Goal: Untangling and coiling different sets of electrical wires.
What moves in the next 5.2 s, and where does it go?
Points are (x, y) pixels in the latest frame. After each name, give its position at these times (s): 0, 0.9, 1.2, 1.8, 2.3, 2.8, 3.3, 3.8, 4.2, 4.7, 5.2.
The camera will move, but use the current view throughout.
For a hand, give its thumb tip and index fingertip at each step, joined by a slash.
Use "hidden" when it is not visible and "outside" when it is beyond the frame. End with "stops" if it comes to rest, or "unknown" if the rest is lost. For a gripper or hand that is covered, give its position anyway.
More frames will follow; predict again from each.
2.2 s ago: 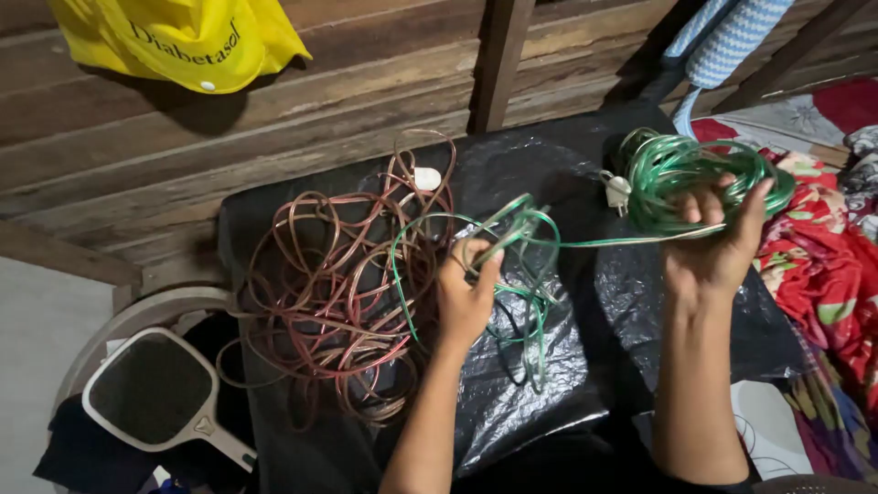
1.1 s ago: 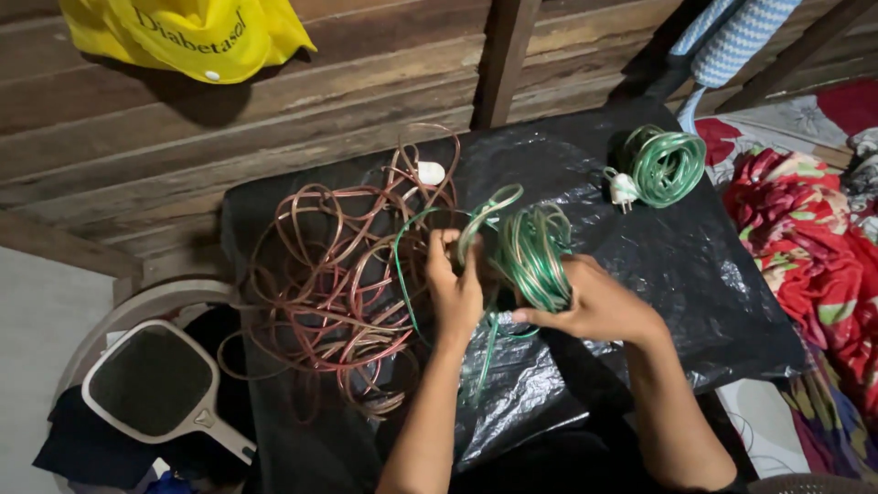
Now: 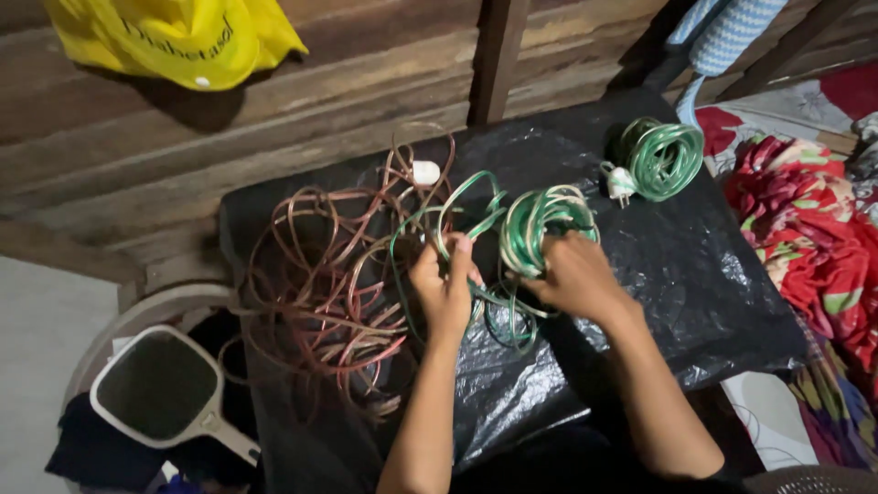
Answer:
long green translucent wire, partly coiled: (545, 231) (536, 223) (560, 214) (615, 215) (549, 255) (536, 264) (526, 264) (504, 274) (493, 284) (478, 296) (476, 289)
left hand: (464, 241)/(471, 245) (562, 293)/(556, 264) (580, 314)/(570, 286) (543, 280)/(541, 279) (521, 280)/(489, 247) (524, 275)/(493, 235) (512, 268)/(500, 239) (498, 276)/(493, 243) (508, 265)/(500, 250) (505, 275)/(501, 256) (501, 269)/(497, 252)
right hand: (522, 284)/(551, 269) (515, 266)/(515, 254) (529, 231)/(528, 210) (678, 207)/(632, 213) (590, 269)/(559, 277) (570, 279)/(547, 286) (541, 302)/(527, 289) (502, 337)/(500, 311) (489, 356)/(493, 335) (488, 392)/(480, 309) (512, 327)/(521, 245)

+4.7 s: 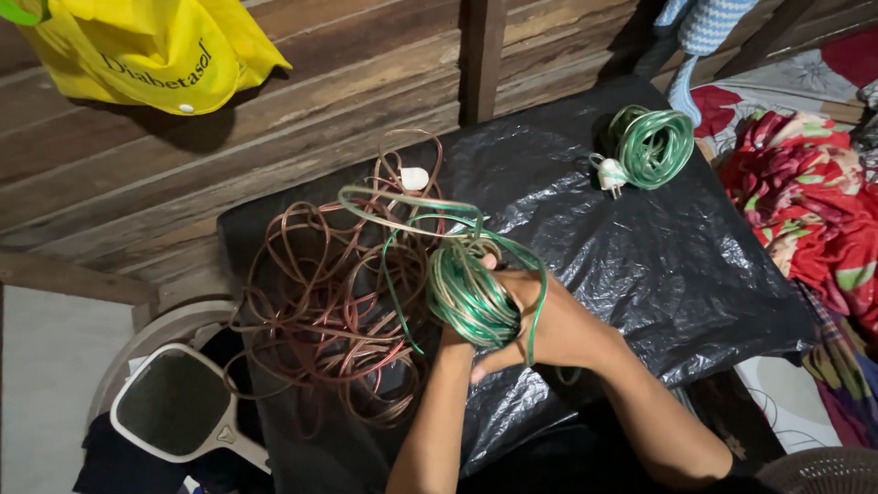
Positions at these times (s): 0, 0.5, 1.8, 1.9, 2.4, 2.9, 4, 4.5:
long green translucent wire, partly coiled: (472, 292) (469, 286) (476, 288) (470, 289) (458, 270) (455, 270) (487, 255) (510, 241)
left hand: (501, 269)/(496, 251) (496, 264)/(491, 247) (494, 268)/(504, 245) (498, 266)/(507, 244) (481, 252)/(489, 246) (482, 252)/(486, 252) (481, 255)/(486, 249) (496, 251)/(507, 248)
right hand: (479, 388)/(469, 306) (498, 322)/(506, 240) (512, 237)/(507, 229) (522, 229)/(512, 231) (570, 189)/(553, 195) (643, 184)/(641, 156) (483, 313)/(481, 279) (516, 268)/(516, 219)

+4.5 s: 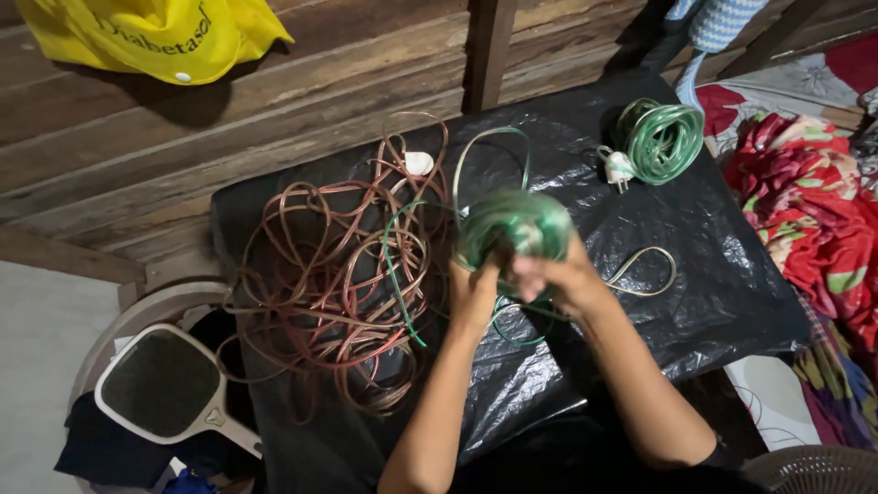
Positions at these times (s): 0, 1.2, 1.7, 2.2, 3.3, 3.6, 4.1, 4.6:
long green translucent wire, partly coiled: (514, 236) (622, 187) (622, 189) (610, 219) (521, 241) (543, 212) (563, 203) (574, 200)
left hand: (500, 246)/(510, 243) (549, 277)/(547, 265) (545, 272)/(547, 261) (475, 239)/(475, 229) (460, 241)/(454, 240) (488, 247)/(480, 245) (488, 251)/(480, 247) (531, 270)/(522, 259)
right hand: (520, 264)/(522, 215) (660, 196)/(629, 193) (655, 186)/(633, 189) (655, 212)/(647, 230) (535, 289)/(528, 260) (535, 255)/(541, 240) (547, 242)/(551, 230) (540, 240)/(547, 226)

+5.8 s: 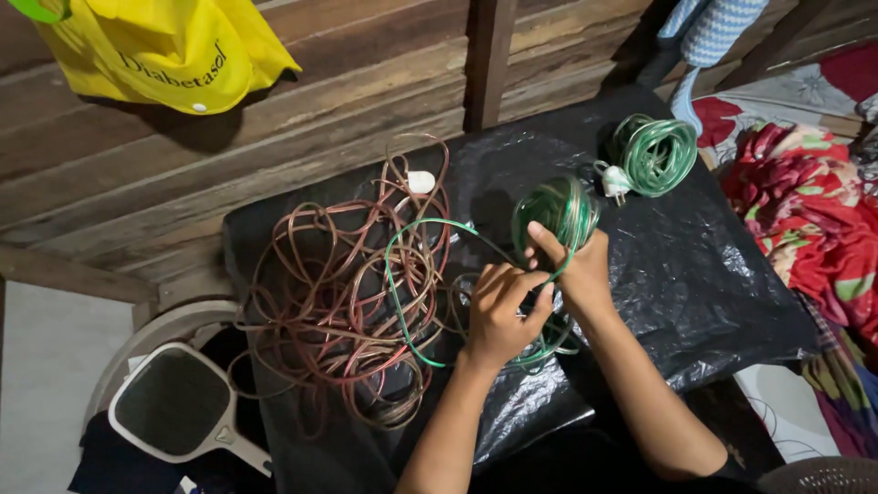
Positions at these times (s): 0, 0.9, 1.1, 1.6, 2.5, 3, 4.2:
long green translucent wire, partly coiled: (554, 220) (530, 228) (527, 230) (531, 229) (569, 210) (576, 212) (684, 175)
left hand: (548, 285)/(543, 277) (545, 284)/(543, 277) (544, 282)/(541, 273) (538, 277)/(536, 269) (561, 296)/(547, 297) (573, 314)/(557, 308) (459, 243)/(469, 258)
right hand: (531, 226)/(535, 239) (530, 233)/(521, 235) (530, 239)/(522, 237) (543, 252)/(517, 223) (593, 191)/(577, 198) (635, 178)/(598, 200) (785, 153)/(734, 180)

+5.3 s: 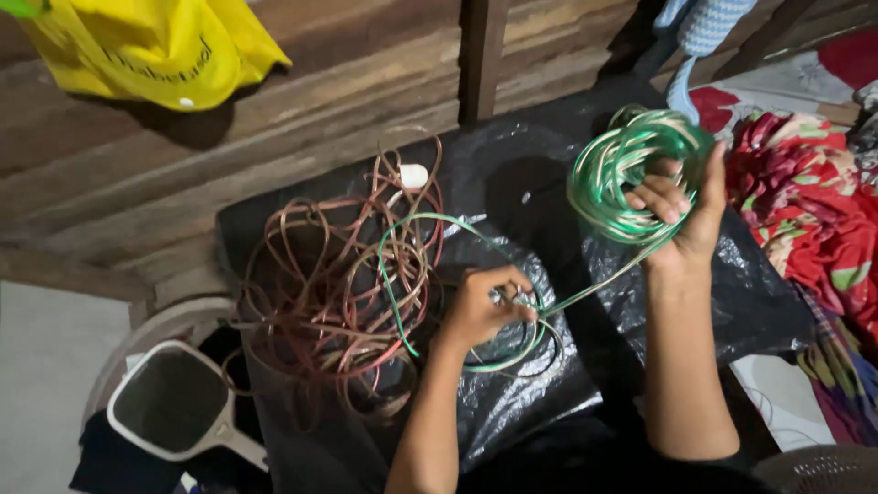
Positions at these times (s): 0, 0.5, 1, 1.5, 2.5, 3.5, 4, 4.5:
long green translucent wire, partly coiled: (635, 181) (639, 182) (601, 200) (549, 255) (537, 225) (542, 185) (539, 169) (536, 188)
left hand: (541, 316)/(525, 294) (519, 282)/(510, 284) (478, 242)/(481, 262) (480, 242)/(483, 257) (475, 241)/(478, 235) (508, 258)/(510, 236) (510, 261)/(510, 247) (485, 261)/(515, 249)
right hand: (732, 148)/(682, 182) (732, 147)/(686, 178) (685, 159)/(639, 202) (574, 302)/(547, 241) (557, 270)/(535, 242) (527, 226)/(530, 214) (496, 197)/(520, 198) (494, 212)/(507, 212)

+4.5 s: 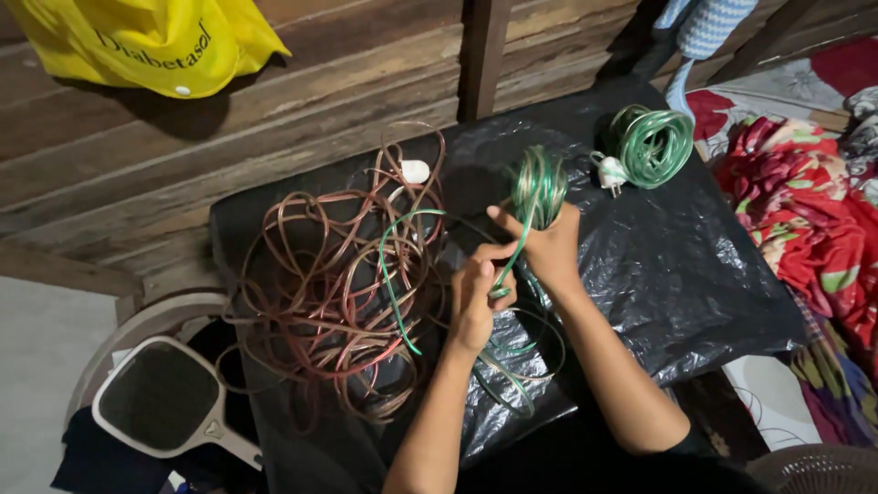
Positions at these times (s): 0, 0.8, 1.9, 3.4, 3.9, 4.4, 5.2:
long green translucent wire, partly coiled: (536, 189) (571, 187) (554, 192) (563, 204) (562, 204) (597, 195) (610, 216)
left hand: (485, 262)/(515, 250) (537, 283)/(556, 295) (526, 275)/(544, 290) (544, 275)/(543, 278) (549, 277)/(540, 280) (541, 277)/(518, 279) (512, 264)/(505, 254)
right hand: (494, 213)/(507, 214) (558, 176)/(576, 189) (574, 213)/(543, 166) (599, 168)/(578, 187) (607, 167)/(582, 193) (646, 166)/(628, 191) (677, 209)/(644, 236)

